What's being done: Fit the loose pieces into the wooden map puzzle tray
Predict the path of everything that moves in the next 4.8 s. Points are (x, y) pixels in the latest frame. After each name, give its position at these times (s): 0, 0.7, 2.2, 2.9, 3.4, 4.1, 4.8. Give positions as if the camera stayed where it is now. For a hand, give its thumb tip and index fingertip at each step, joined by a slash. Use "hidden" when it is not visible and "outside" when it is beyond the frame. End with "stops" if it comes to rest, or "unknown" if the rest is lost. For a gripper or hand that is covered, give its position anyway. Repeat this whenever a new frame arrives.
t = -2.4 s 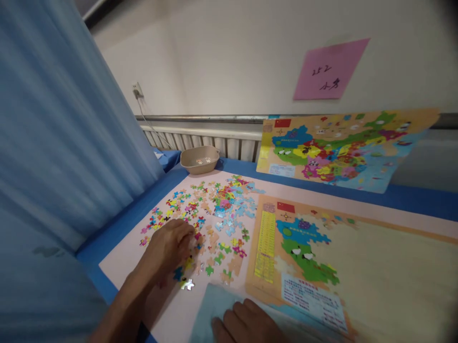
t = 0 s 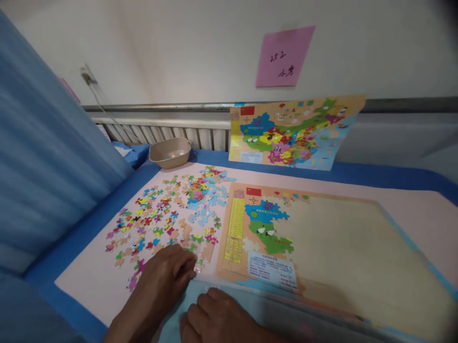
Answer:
left hand: (188, 266)/(190, 272) (189, 266)/(191, 272) (192, 263)/(194, 272) (191, 265)/(192, 275) (193, 264)/(193, 272) (188, 264)/(189, 272) (176, 299)/(185, 296)
right hand: (184, 317)/(191, 328) (183, 326)/(193, 334) (185, 318)/(190, 325) (183, 326)/(192, 331) (184, 327)/(192, 331) (183, 318)/(191, 325) (189, 316)/(190, 322)

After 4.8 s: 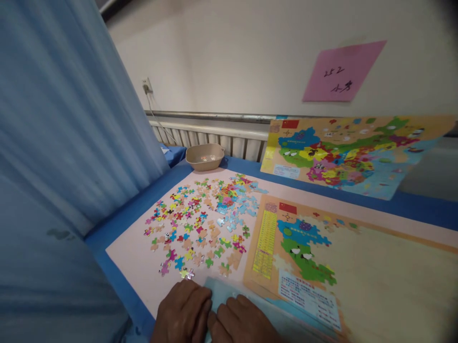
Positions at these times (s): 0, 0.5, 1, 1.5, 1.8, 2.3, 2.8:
green and tan puzzle piece: (188, 274) hidden hidden hidden (248, 288) (281, 318) (274, 320)
left hand: (205, 297)/(213, 297) (198, 273)/(201, 281) (204, 261)/(208, 262) (209, 263)/(208, 263) (246, 280)/(240, 274) (273, 306)/(272, 299) (262, 319)/(267, 304)
right hand: (218, 317)/(215, 325) (214, 312)/(211, 318) (206, 326)/(214, 333) (206, 329)/(216, 331) (270, 286)/(264, 289) (282, 303)/(277, 307) (274, 309)/(271, 314)

